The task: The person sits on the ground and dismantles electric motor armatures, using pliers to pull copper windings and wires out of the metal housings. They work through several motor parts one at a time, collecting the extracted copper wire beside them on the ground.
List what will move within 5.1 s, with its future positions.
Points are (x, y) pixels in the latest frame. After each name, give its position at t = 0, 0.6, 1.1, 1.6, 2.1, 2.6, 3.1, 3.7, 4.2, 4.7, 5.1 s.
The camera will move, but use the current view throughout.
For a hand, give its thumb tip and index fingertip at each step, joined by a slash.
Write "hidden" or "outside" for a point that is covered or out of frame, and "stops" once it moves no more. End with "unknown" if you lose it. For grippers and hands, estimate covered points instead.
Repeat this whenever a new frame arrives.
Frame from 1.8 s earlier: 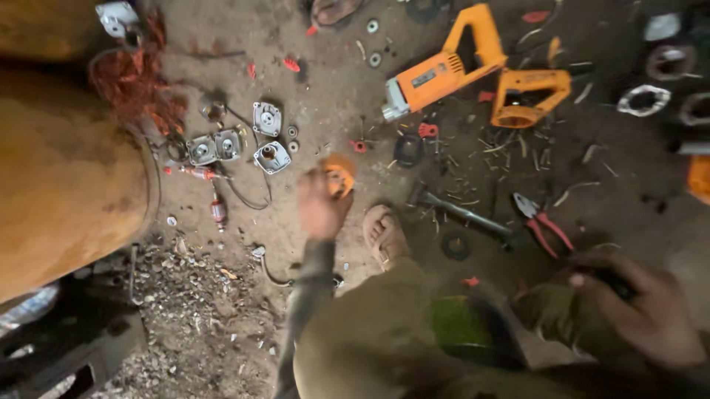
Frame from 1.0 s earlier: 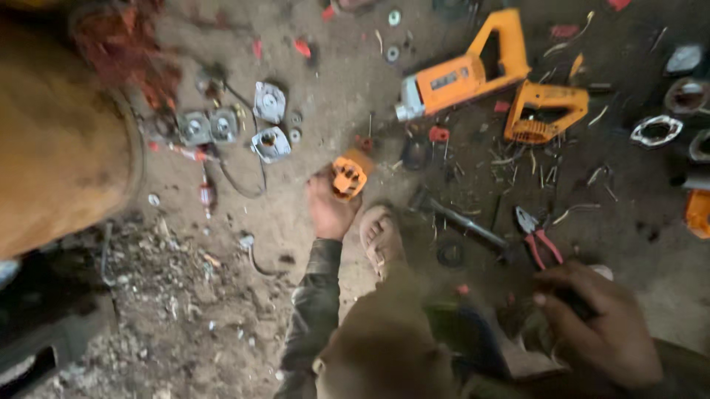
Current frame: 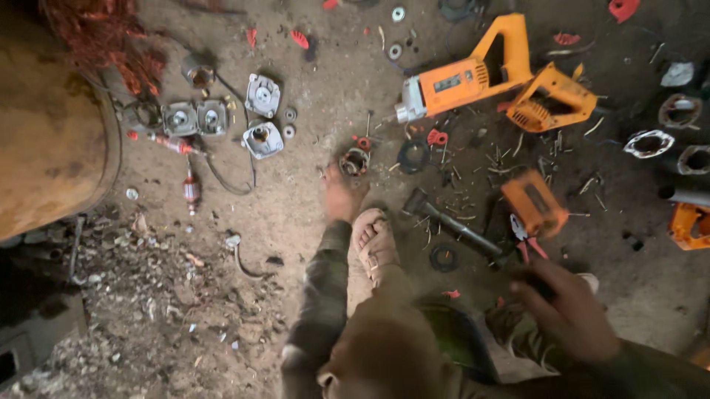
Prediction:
steel stator with copper windings: (354, 163) (481, 250) outside outside outside outside outside outside hidden outside outside
red-handled pliers: (525, 239) (525, 239) (525, 239) (525, 239) (587, 286) (563, 274) (703, 362) outside outside outside outside
green-handled screwdriver: (537, 286) (575, 281) outside (522, 357) (475, 285) stops
left hand: (371, 176)/(333, 140) (479, 285)/(483, 226) outside outside/(570, 337) outside/(617, 352) outside unknown
right hand: (519, 291)/(514, 276) (545, 308)/(554, 264) outside (535, 294)/(542, 290) (564, 279)/(584, 258) (540, 280)/(547, 256) outside/(683, 368) outside outside outside outside/(706, 353)

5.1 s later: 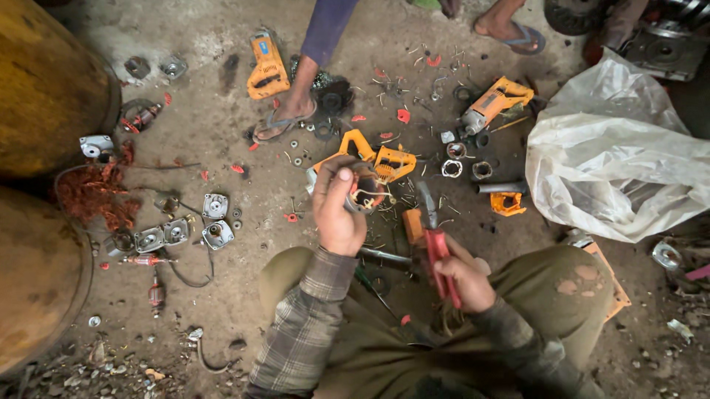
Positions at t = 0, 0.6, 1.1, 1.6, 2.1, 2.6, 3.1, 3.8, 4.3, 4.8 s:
steel stator with copper windings: (364, 190) (365, 185) (355, 188) (360, 193) (363, 197) (354, 191) (365, 207) (369, 198) (372, 192) (375, 201)
red-handled pliers: (434, 231) (418, 237) (391, 215) (386, 217) (391, 216) (389, 221) (416, 244) (402, 250) (398, 233) (397, 232)
left hand: (345, 172)/(352, 162) (365, 179)/(362, 163) (362, 187)/(349, 169) (360, 194)/(351, 173) (359, 195)/(357, 175) (329, 173)/(345, 165) (346, 172)/(377, 182) (350, 181)/(364, 171) (365, 185)/(366, 169) (367, 196)/(366, 179)
right hand: (442, 264)/(430, 233) (416, 279)/(402, 242) (389, 259)/(370, 221) (387, 261)/(375, 224) (377, 251)/(373, 213) (391, 251)/(391, 220) (425, 287)/(405, 262) (405, 293)/(388, 257) (397, 279)/(379, 255) (394, 273)/(382, 240)

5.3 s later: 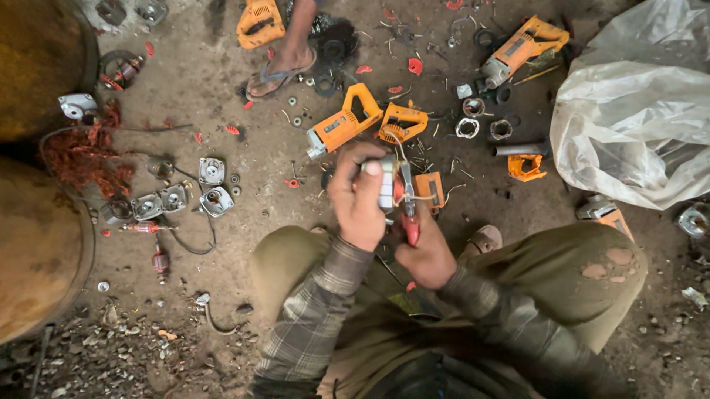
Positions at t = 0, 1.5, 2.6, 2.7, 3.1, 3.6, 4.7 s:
steel stator with copper windings: (385, 183) (416, 197) (421, 218) (421, 223) (428, 233) (428, 234) (411, 205)
red-handled pliers: (409, 212) (441, 217) (457, 230) (462, 237) (478, 251) (469, 267) (479, 256)
left hand: (379, 166)/(383, 158) (428, 208)/(405, 168) (428, 235)/(419, 187) (428, 243)/(420, 197) (429, 271)/(431, 211) (430, 272)/(433, 207) (431, 242)/(420, 173)
right hand: (399, 248)/(394, 212) (438, 257)/(434, 224) (468, 261)/(466, 236) (470, 264)/(472, 245) (488, 271)/(479, 234) (477, 305)/(448, 259) (463, 283)/(460, 267)

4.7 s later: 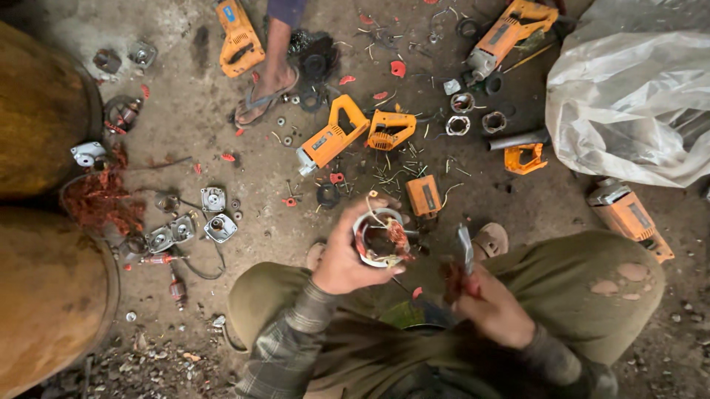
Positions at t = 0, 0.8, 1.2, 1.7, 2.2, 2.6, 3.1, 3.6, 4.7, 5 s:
steel stator with copper windings: (380, 237) (399, 244) (402, 250) (404, 250) (398, 252) (341, 210) (364, 222) (370, 225) (358, 204) (348, 205)
red-handled pliers: (468, 272) (463, 231) (431, 230) (430, 220) (437, 205) (444, 216) (417, 241) (416, 243) (421, 239) (426, 238)
left hand: (404, 272)/(387, 203) (406, 267)/(409, 213) (410, 263)/(410, 210) (410, 274)/(408, 222) (395, 281)/(407, 222) (354, 250)/(335, 170) (375, 250)/(367, 189) (373, 247)/(372, 190) (323, 177)/(369, 170) (317, 184)/(351, 171)
right hand: (454, 301)/(450, 284) (439, 232)/(437, 224) (420, 249)/(423, 220) (418, 247)/(418, 224) (423, 246)/(418, 223) (433, 252)/(430, 236) (434, 267)/(417, 238) (427, 261)/(419, 239) (423, 272)/(407, 252) (427, 267)/(424, 249)

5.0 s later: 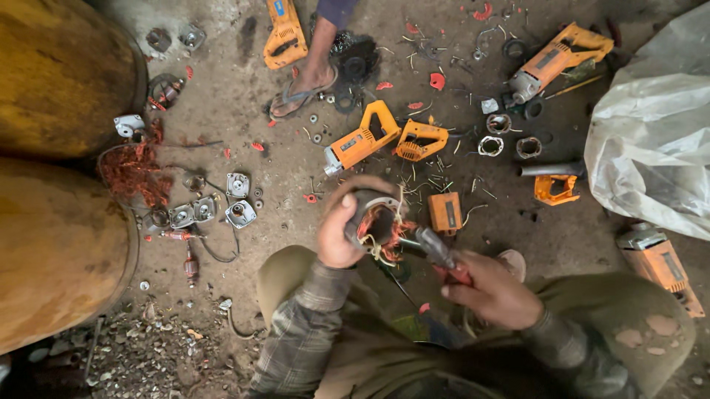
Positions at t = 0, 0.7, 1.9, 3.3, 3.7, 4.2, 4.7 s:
steel stator with copper windings: (375, 222) (395, 236) (386, 226) (385, 221) (386, 229) (388, 215) (368, 218)
red-handled pliers: (447, 264) (435, 266) (441, 271) (423, 263) (423, 273) (435, 274) (426, 274)
left hand: (348, 197)/(383, 187) (401, 231)/(401, 209) (360, 197)/(397, 197) (398, 221)/(395, 199) (370, 210)/(386, 192) (372, 198)/(398, 186) (359, 206)/(376, 189)
right hand: (444, 293)/(443, 274) (442, 284)/(431, 250) (441, 293)/(427, 287) (412, 282)/(421, 259) (410, 302)/(410, 285) (443, 308)/(426, 303) (424, 301)/(415, 283)

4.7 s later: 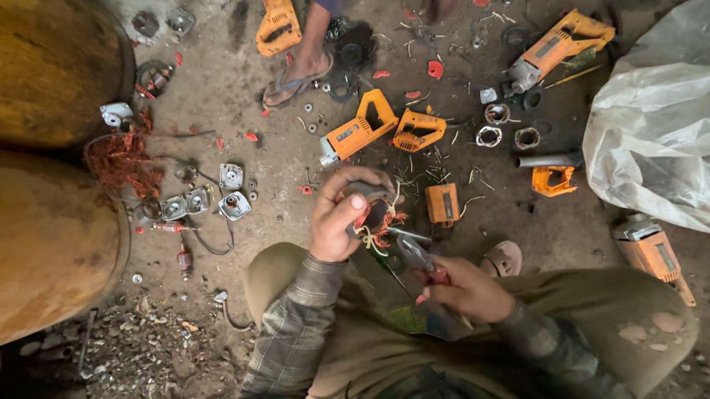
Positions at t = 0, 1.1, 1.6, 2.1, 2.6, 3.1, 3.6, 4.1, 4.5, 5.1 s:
steel stator with copper windings: (371, 212) (384, 216) (381, 218) (385, 217) (383, 214) (385, 229) (397, 232) (384, 222) (370, 217) (379, 224)
red-handled pliers: (427, 267) (418, 259) (412, 258) (420, 260) (420, 254) (418, 282) (429, 296) (423, 283) (432, 284) (425, 256)
left hand: (361, 199)/(378, 181) (397, 209)/(393, 193) (371, 200)/(382, 188) (380, 207)/(387, 192) (404, 234)/(392, 193) (369, 207)/(394, 202) (385, 202)/(417, 205) (374, 202)/(393, 195) (369, 200)/(378, 192) (396, 222)/(391, 200)
right hand: (425, 294)/(416, 276) (407, 277)/(412, 260) (401, 286)/(391, 259) (414, 277)/(410, 257) (403, 275)/(406, 239) (406, 316)/(407, 293) (446, 347)/(418, 321) (428, 316)/(406, 288) (430, 330)/(415, 303) (437, 285)/(425, 245)

